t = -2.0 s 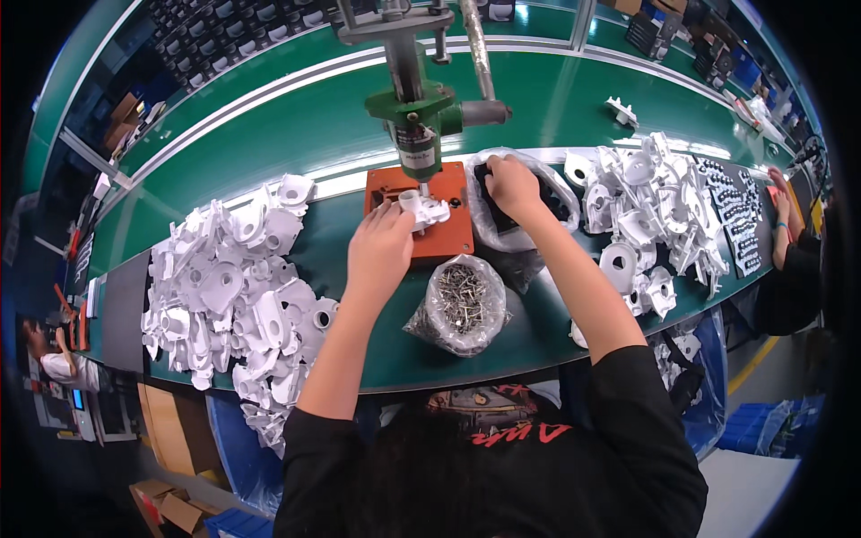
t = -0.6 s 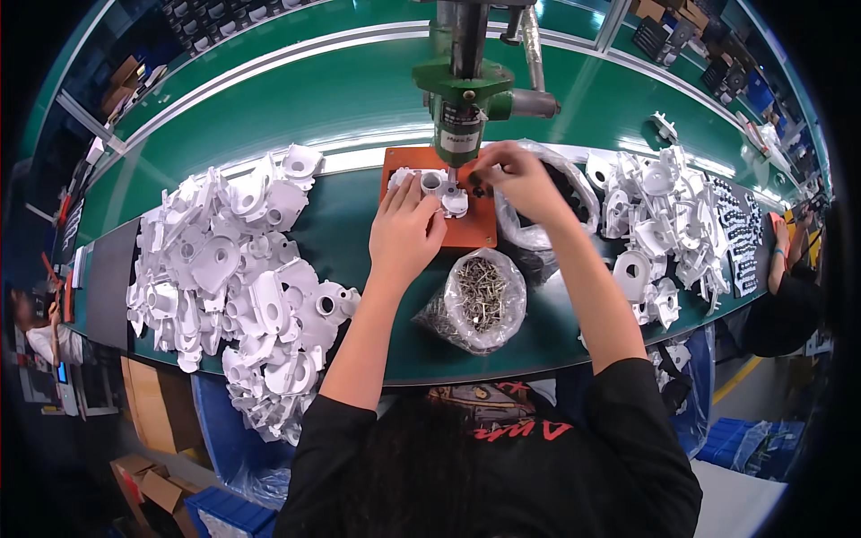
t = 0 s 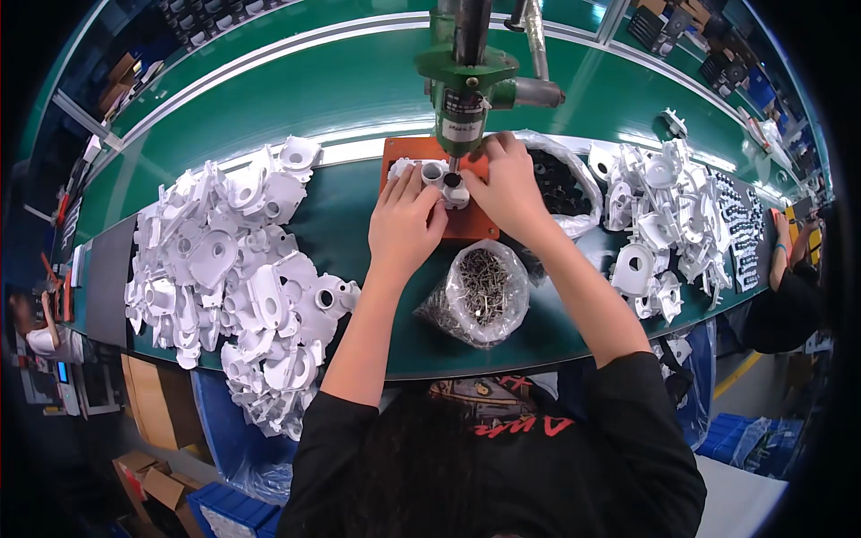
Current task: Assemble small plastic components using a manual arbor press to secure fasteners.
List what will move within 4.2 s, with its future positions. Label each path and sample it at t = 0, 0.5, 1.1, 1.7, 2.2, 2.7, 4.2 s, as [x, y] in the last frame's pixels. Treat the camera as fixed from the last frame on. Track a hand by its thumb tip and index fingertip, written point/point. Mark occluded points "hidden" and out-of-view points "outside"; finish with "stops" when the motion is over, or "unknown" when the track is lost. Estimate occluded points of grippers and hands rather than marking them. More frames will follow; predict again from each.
metal press lever: [535, 38] [535, 38] [535, 38] [535, 38] [535, 38] [535, 38] [569, 149]
small metal pin: hidden hidden [494, 193] [463, 166] [457, 169] [457, 171] hidden
right hand: [467, 175]/[475, 167] [494, 289]/[492, 283] [507, 193]/[495, 199] [469, 162]/[459, 162] [456, 166]/[459, 162] [457, 169]/[456, 166] [576, 368]/[612, 313]

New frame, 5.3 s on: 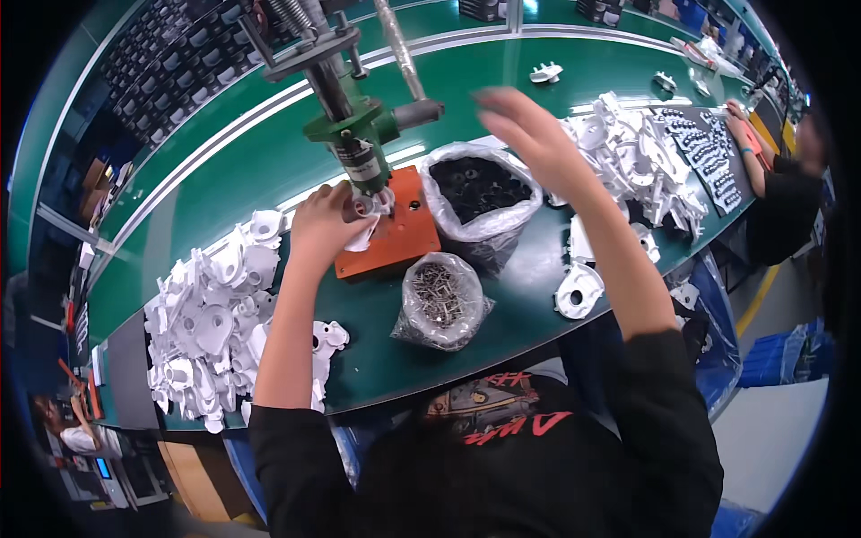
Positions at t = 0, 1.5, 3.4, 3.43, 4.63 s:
white plastic housing with tube socket: hidden [419, 291] [454, 338] [453, 339] [459, 347]
white plastic cover plate: hidden [488, 306] [477, 345] [476, 346] [479, 340]
left hand: [369, 219]/[349, 197] [406, 317]/[416, 299] [449, 348]/[448, 362] [447, 349]/[445, 363] [446, 372]/[420, 331]
right hand: [491, 123]/[482, 107] [513, 306]/[490, 267] [489, 343]/[436, 296] [485, 348]/[436, 295] [487, 367]/[450, 301]

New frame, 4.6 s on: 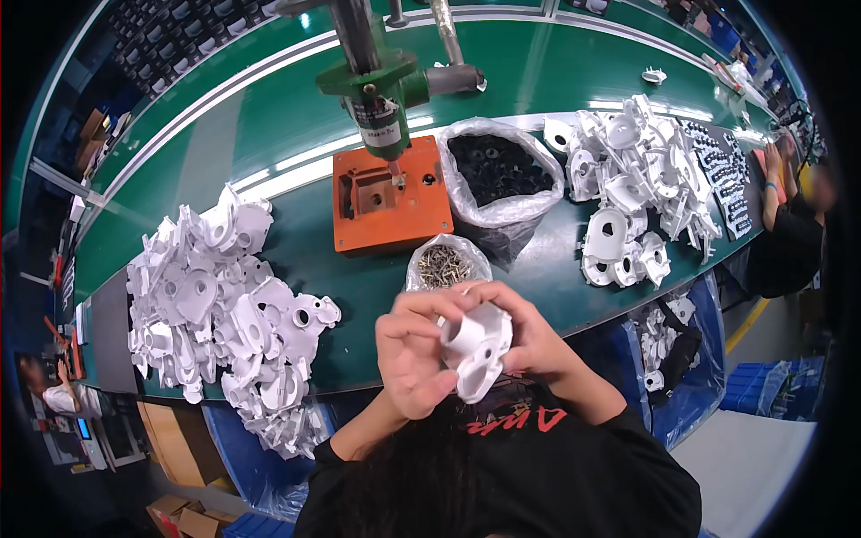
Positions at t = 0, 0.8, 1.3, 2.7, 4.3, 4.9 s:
white plastic housing with tube socket: [470, 348] [384, 196] [384, 182] [378, 186] hidden [382, 188]
white plastic cover plate: [492, 343] [400, 197] [398, 186] hidden hidden hidden
left hand: [455, 378]/[431, 330] [387, 225]/[379, 211] [383, 205]/[377, 199] [401, 216]/[388, 204] unknown
right hand: [497, 372]/[459, 292] [471, 170]/[478, 155] [469, 168]/[473, 157] [413, 176]/[411, 167] [457, 311]/[457, 304] [460, 307]/[458, 297]

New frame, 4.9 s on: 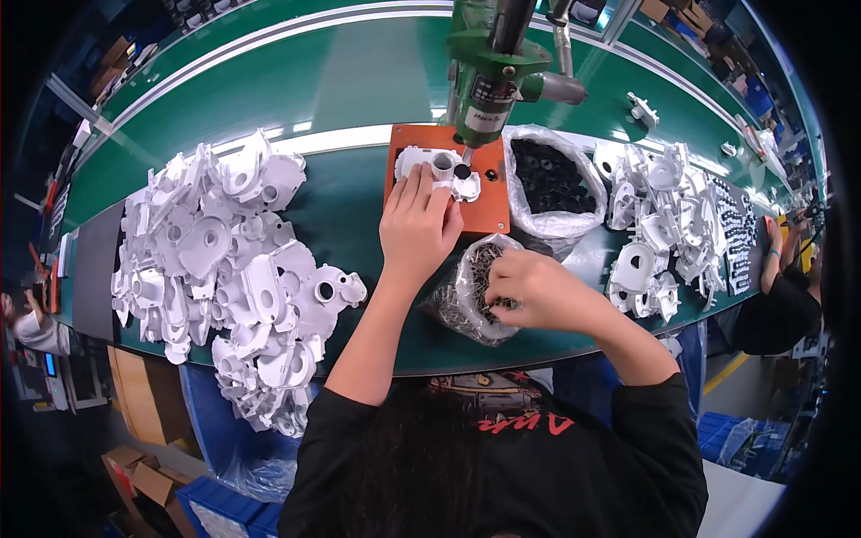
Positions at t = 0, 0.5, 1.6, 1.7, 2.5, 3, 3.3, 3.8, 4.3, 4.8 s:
metal press lever: [562, 38] [562, 38] [562, 38] [562, 38] [562, 38] [562, 38] [562, 38] [563, 33] [661, 31] [581, 186]
small metal pin: hidden [484, 300] [481, 176] [473, 170] [467, 167] [466, 168] [462, 171] [462, 171] hidden hidden
right hand: [498, 310]/[499, 299] [493, 306]/[492, 295] [493, 173]/[492, 175] [483, 166]/[482, 170] [465, 163]/[472, 162] [464, 170]/[466, 163] [473, 161]/[473, 155] outside unknown

